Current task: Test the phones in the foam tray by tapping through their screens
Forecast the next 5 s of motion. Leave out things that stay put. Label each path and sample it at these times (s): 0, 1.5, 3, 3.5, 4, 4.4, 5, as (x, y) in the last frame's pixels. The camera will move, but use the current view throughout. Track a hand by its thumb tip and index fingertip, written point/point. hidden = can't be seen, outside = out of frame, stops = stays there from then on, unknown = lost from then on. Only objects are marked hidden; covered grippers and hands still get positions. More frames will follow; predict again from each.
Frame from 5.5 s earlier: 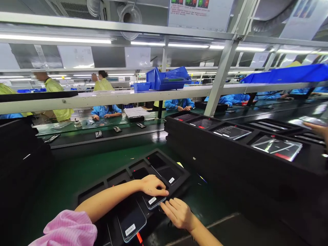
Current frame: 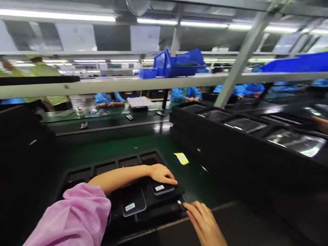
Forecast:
black foam tray: (123, 191) (123, 191) (120, 181) (124, 186) stops
black charging cable: (181, 206) (176, 203) (180, 176) (180, 177) (180, 177) (180, 178) hidden
blue-edged smartphone: (160, 180) (158, 181) (154, 162) stops
left hand: (176, 187)/(170, 186) (174, 185)/(174, 186) (71, 201)/(80, 188) (100, 196)/(106, 193) (100, 192)/(105, 193) (104, 188)/(125, 173) (110, 188)/(131, 178)
right hand: (186, 217)/(180, 210) (180, 208)/(177, 202) (178, 175)/(178, 182) (161, 157)/(167, 157) (162, 157)/(168, 156) (144, 166)/(152, 161) (138, 173)/(146, 159)

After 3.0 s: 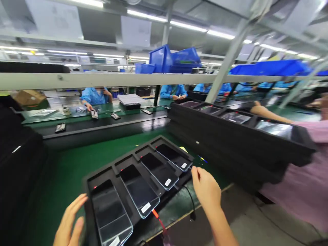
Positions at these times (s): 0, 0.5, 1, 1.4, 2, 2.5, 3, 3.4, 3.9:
left hand: (82, 218)/(91, 199) (115, 203)/(120, 199) (114, 199)/(117, 199) (115, 193)/(135, 174) (121, 192)/(142, 178) (131, 204)/(137, 190) (110, 181)/(112, 180) (87, 195)/(90, 191) outside/(100, 234)
right hand: (190, 168)/(188, 174) (167, 153)/(171, 151) (168, 152)/(172, 151) (153, 163)/(160, 157) (148, 171)/(153, 156) (163, 163)/(158, 167) (165, 157)/(161, 158) (181, 152)/(178, 154) (159, 167)/(154, 166)

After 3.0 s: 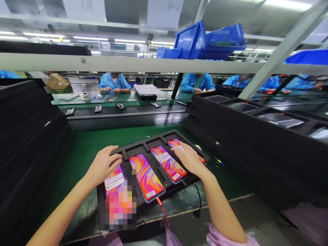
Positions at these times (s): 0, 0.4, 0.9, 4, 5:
left hand: (121, 163)/(122, 162) (100, 171)/(103, 168) (94, 212)/(108, 204) unknown
right hand: (177, 152)/(173, 152) (197, 149)/(192, 151) (169, 160)/(164, 158) (190, 156)/(182, 160) (201, 166)/(192, 162)

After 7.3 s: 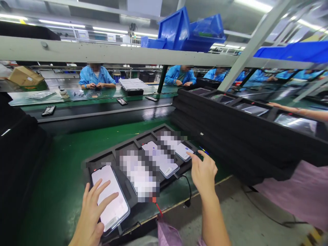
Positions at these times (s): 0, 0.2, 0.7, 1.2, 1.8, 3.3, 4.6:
left hand: (105, 227)/(118, 196) (105, 224)/(118, 196) (88, 236)/(106, 211) outside/(105, 215) outside/(100, 212) (145, 203)/(139, 189) (144, 196)/(140, 186)
right hand: (193, 158)/(187, 153) (194, 151)/(189, 148) (159, 189)/(148, 184) (128, 210)/(119, 204) (119, 210)/(113, 201) (160, 183)/(151, 179) (157, 183)/(150, 181)

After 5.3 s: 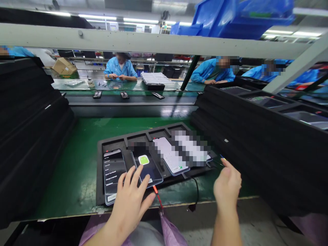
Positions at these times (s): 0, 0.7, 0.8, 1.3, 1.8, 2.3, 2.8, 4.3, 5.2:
left hand: (151, 191)/(149, 178) (170, 189)/(165, 177) (169, 184)/(164, 173) (169, 181)/(164, 172) (168, 177)/(163, 166) (172, 181)/(165, 170) (171, 179)/(166, 170) (200, 178)/(194, 167) (201, 176)/(193, 162)
right hand: (224, 168)/(217, 161) (228, 174)/(213, 168) (233, 178)/(220, 170) (182, 179)/(174, 172) (176, 173)/(168, 166) (182, 175)/(174, 171) (214, 175)/(198, 164) (223, 175)/(207, 168) (215, 171)/(203, 165)

